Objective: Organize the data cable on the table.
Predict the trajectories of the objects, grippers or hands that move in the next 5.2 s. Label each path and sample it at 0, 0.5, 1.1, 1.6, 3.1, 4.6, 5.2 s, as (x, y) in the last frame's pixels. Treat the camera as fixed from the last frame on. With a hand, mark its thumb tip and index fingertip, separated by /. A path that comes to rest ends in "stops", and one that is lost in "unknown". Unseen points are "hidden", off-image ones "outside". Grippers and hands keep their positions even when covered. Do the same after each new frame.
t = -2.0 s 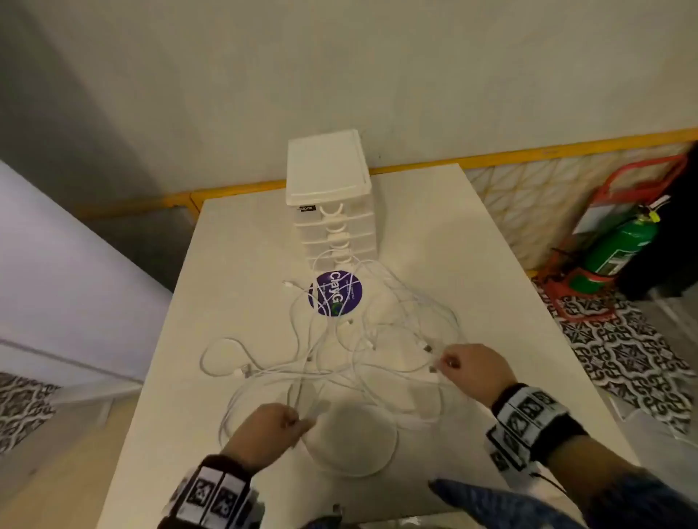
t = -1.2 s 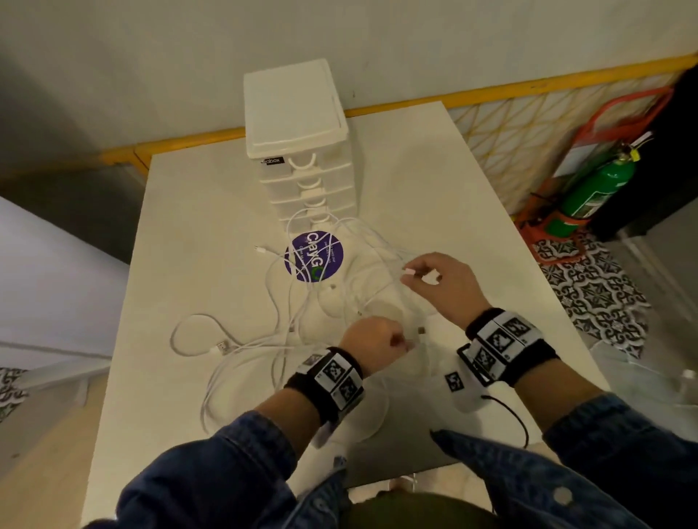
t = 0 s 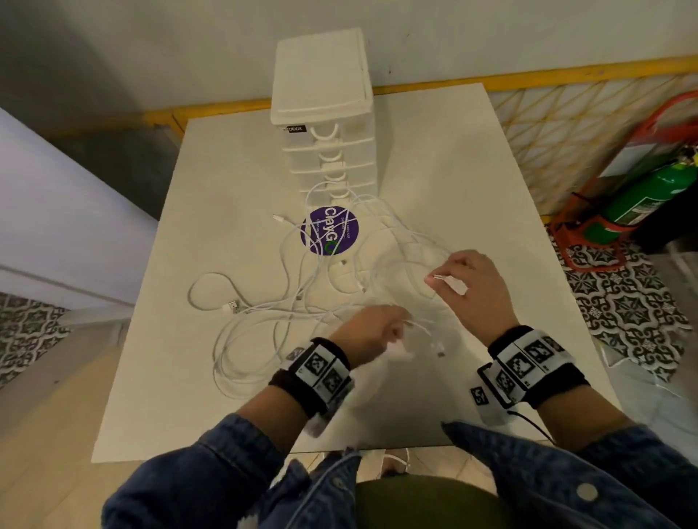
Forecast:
bunch of white USB cables: (333, 300) (308, 308) (305, 300) (292, 301) (287, 306) (314, 270) (326, 273)
left hand: (387, 326)/(406, 326) (220, 273)/(236, 297) (218, 304)/(223, 303) (205, 275)/(206, 272) (181, 248)/(201, 261) (293, 172)/(309, 184) (333, 211)/(326, 185)
right hand: (428, 279)/(432, 280) (382, 261)/(382, 258) (319, 266)/(312, 261) (259, 292)/(254, 288) (279, 309)/(271, 301) (306, 212)/(301, 240) (313, 239)/(299, 242)

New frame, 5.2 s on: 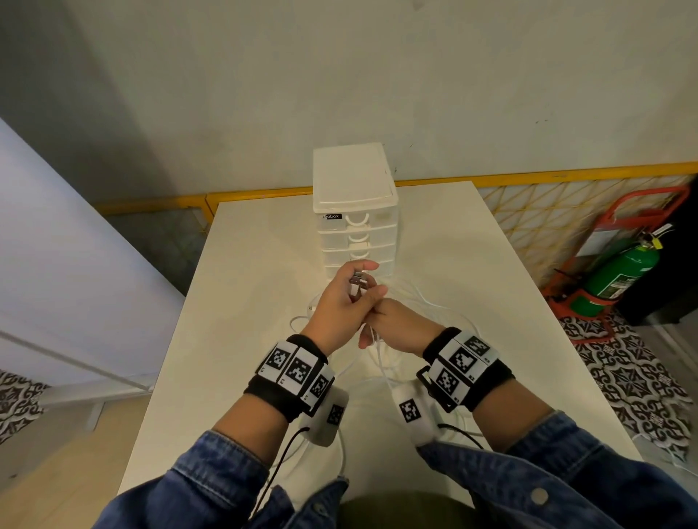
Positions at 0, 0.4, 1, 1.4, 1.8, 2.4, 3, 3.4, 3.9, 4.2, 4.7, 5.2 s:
bunch of white USB cables: (373, 340) (366, 336) (350, 322) (357, 331) (362, 320) (340, 276) (346, 310) (361, 296) (331, 274) (313, 271) (355, 308) (349, 266)
left hand: (381, 286)/(375, 264) (360, 267)/(364, 259) (301, 257)/(304, 254) (351, 280)/(362, 304) (352, 244)/(346, 279) (238, 168)/(266, 162) (331, 278)/(330, 294) (351, 246)/(367, 281) (271, 200)/(298, 199) (309, 214)/(318, 210) (376, 281)/(362, 308) (329, 208)/(336, 240)
right hand: (360, 309)/(345, 312) (349, 296)/(335, 297) (360, 292)/(348, 302) (359, 292)/(353, 298) (364, 280)/(360, 279) (367, 298)/(356, 301) (363, 299)/(356, 308) (381, 268)/(371, 273) (361, 311)/(356, 320) (341, 313)/(330, 304) (371, 283)/(363, 278) (384, 288)/(385, 305)

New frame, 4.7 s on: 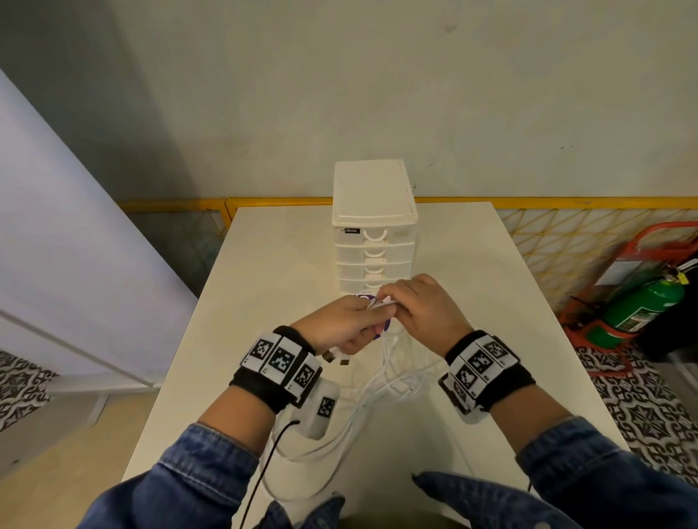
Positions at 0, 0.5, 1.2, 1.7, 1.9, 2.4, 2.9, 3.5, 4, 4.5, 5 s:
bunch of white USB cables: (369, 327) (367, 285) (325, 262) (363, 322) (369, 325) (329, 243) (333, 276) (352, 284) (321, 260) (320, 268) (367, 321)
left hand: (393, 302)/(377, 328) (351, 227)/(357, 260) (297, 201)/(306, 215) (378, 280)/(369, 327) (388, 288)/(372, 326) (315, 198)/(317, 232) (343, 236)/(334, 265) (355, 242)/(347, 277) (272, 213)/(310, 233) (348, 252)/(346, 274) (392, 300)/(373, 328)
right hand: (386, 303)/(379, 297) (399, 309)/(399, 326) (363, 332)/(348, 331) (372, 297)/(378, 296) (379, 296)/(385, 296) (397, 336)/(400, 340) (394, 336)/(419, 258) (370, 299)/(375, 269) (366, 318)/(355, 305) (351, 323)/(340, 317) (377, 307)/(389, 300)

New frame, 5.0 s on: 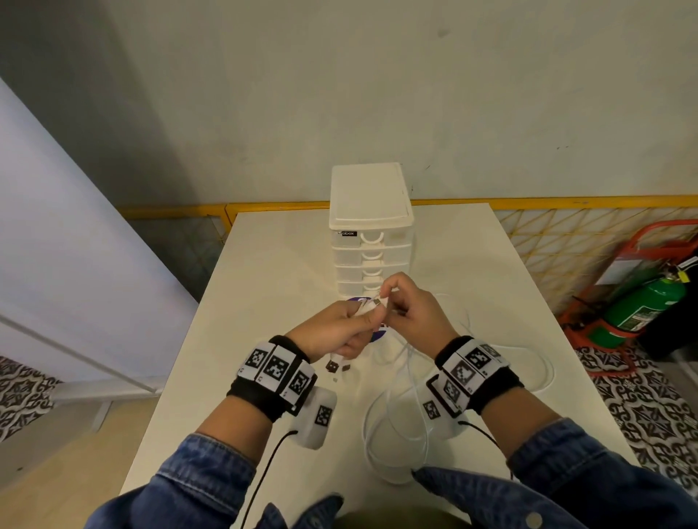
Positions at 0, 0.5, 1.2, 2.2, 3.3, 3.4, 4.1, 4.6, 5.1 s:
bunch of white USB cables: (362, 322) (360, 306) (367, 300) (348, 303) (359, 326) (360, 326) (342, 296) (314, 295) (361, 337)
left hand: (386, 301)/(369, 328) (361, 265)/(365, 286) (361, 252)/(394, 258) (351, 253)/(378, 248) (382, 303)/(390, 329) (374, 288)/(389, 337) (323, 239)/(342, 256) (333, 272)/(345, 281) (361, 288)/(391, 336)
right hand: (372, 307)/(384, 301) (400, 302)/(393, 317) (381, 308)/(380, 326) (371, 342)/(364, 341) (363, 311)/(371, 296) (365, 305)/(377, 284) (383, 331)/(375, 344) (352, 369)/(362, 377) (370, 301)/(375, 284)

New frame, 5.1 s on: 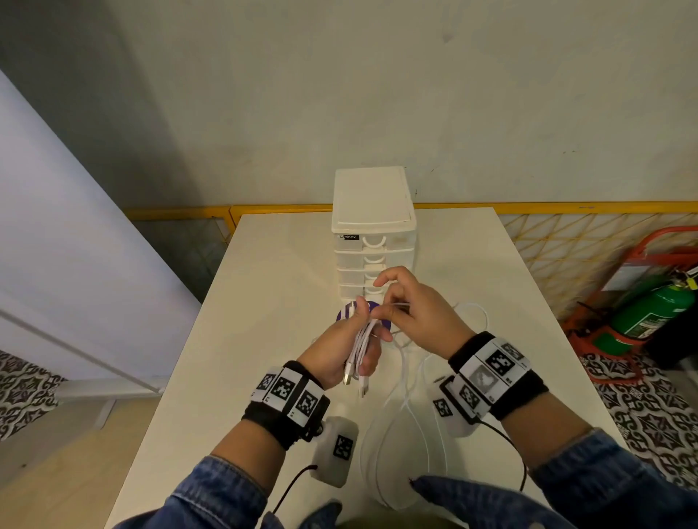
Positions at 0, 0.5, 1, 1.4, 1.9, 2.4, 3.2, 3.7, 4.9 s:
bunch of white USB cables: (361, 342) (361, 330) (325, 303) (283, 279) (317, 301) (336, 306) (360, 329) (355, 340) (285, 272)
left hand: (362, 293)/(391, 342) (362, 290)/(369, 309) (292, 258)/(314, 268) (262, 245)/(282, 244) (330, 274)/(353, 289) (365, 315)/(355, 333) (392, 328)/(396, 344) (388, 343)/(397, 353) (251, 231)/(292, 225)
right hand: (370, 307)/(375, 290) (377, 307)/(373, 329) (381, 343)/(383, 354) (360, 364)/(362, 367) (356, 314)/(348, 320) (380, 296)/(383, 305) (378, 295)/(364, 292) (364, 304)/(352, 307) (351, 349)/(340, 344)

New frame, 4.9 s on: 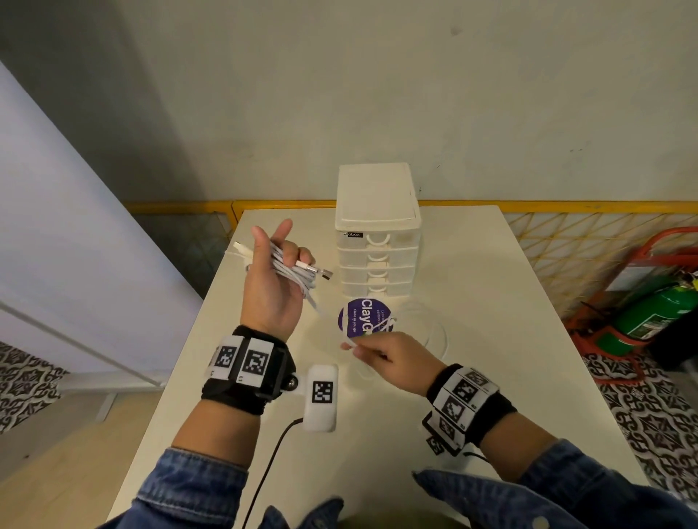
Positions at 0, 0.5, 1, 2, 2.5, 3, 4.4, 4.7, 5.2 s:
bunch of white USB cables: (288, 269) (323, 300) (365, 327) (324, 302) (321, 305) (312, 300) (359, 325) (372, 312) (284, 262)
left hand: (254, 228)/(295, 222) (359, 288)/(347, 327) (403, 333)/(380, 357) (340, 273)/(338, 301) (339, 276)/(336, 303) (325, 267)/(323, 293) (386, 296)/(379, 334) (377, 261)/(384, 301) (271, 221)/(294, 238)
right hand: (353, 348)/(342, 343) (363, 325)/(343, 311) (379, 320)/(372, 288) (419, 340)/(407, 294) (378, 333)/(377, 326) (415, 323)/(406, 308) (382, 289)/(375, 302) (373, 324)/(365, 327) (360, 346)/(366, 355)

